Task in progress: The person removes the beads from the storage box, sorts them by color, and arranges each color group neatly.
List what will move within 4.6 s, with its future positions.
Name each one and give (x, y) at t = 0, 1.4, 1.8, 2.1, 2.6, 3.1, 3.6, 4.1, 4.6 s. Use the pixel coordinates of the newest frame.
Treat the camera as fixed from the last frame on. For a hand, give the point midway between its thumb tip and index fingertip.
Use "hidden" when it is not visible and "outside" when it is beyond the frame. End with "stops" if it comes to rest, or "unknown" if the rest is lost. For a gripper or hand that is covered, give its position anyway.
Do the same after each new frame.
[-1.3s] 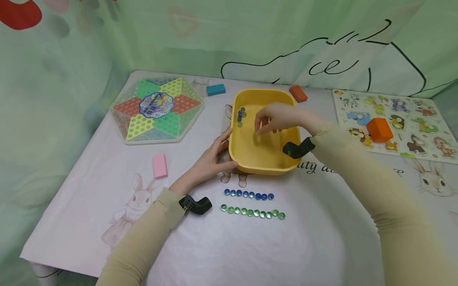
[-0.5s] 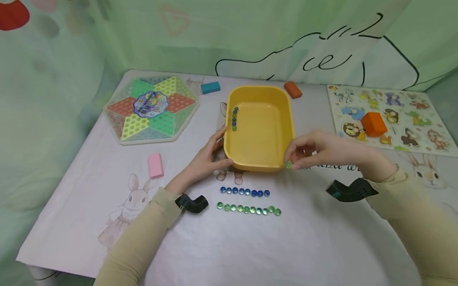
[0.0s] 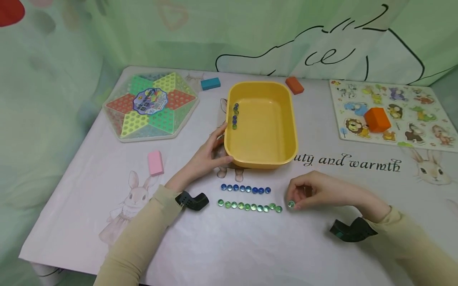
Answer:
green glass bead: (234, 127) (234, 127) (234, 127) (234, 127) (234, 127) (236, 129) (248, 132) (269, 141) (295, 172)
right hand: (301, 205) (301, 189) (272, 138) (254, 122) (245, 126) (249, 130) (262, 131) (282, 141) (306, 174)

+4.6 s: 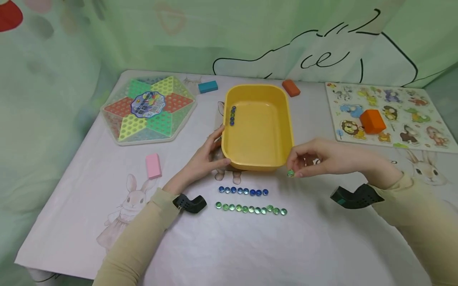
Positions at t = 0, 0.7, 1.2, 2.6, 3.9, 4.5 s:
green glass bead: (291, 172) (294, 211) (292, 213) stops
blue glass bead: (232, 123) (232, 123) (232, 123) (232, 123) (242, 134) (263, 147)
right hand: (303, 174) (305, 213) (303, 213) (256, 122) (253, 133) (275, 148)

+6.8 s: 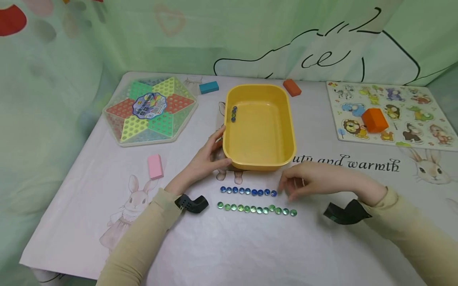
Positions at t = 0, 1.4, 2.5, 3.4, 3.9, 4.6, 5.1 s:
blue glass bead: (233, 120) (233, 120) (249, 135) (293, 178) (282, 192) stops
right hand: (294, 196) (245, 121) (261, 135) (303, 180) (292, 195) stops

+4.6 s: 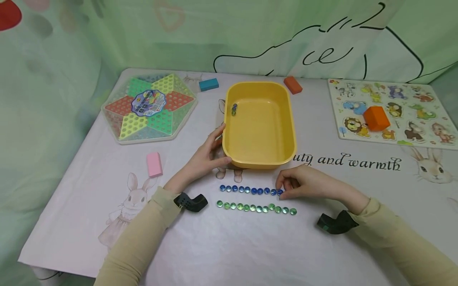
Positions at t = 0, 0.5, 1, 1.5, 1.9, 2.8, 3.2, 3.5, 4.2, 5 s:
green glass bead: (233, 113) (233, 113) (233, 113) (233, 113) (233, 113) (232, 119) (231, 124) (233, 126) (262, 144) (308, 200)
right hand: (289, 195) (292, 194) (279, 172) (257, 122) (249, 116) (244, 121) (243, 124) (247, 126) (274, 144) (319, 201)

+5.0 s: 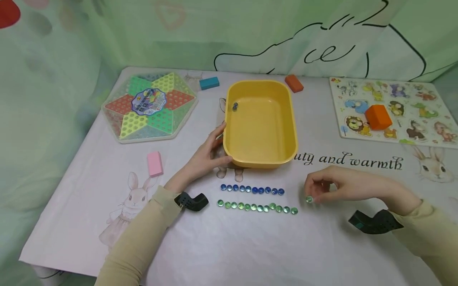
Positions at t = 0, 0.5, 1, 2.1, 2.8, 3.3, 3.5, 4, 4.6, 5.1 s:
green glass bead: (309, 199) (303, 211) stops
blue glass bead: (235, 108) (235, 108) (235, 108) (235, 108) (235, 108) (235, 108) (234, 112) (239, 122) (253, 122) (282, 152)
right hand: (321, 201) (315, 212) (314, 213) (273, 141) (249, 109) (245, 109) (245, 112) (250, 119) (265, 124) (294, 155)

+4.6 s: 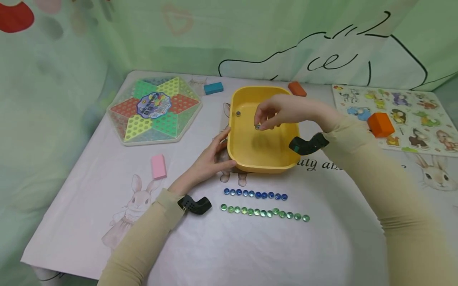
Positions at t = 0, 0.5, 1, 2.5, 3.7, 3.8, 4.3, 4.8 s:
blue glass bead: (258, 126) (287, 156) (299, 192) (290, 197) stops
blue glass bead: (238, 114) (238, 114) (238, 114) (238, 114) (238, 114) (238, 114) (238, 117) (240, 125)
right hand: (270, 128) (298, 160) (310, 193) (309, 193) (255, 113) (253, 113) (249, 118) (251, 123)

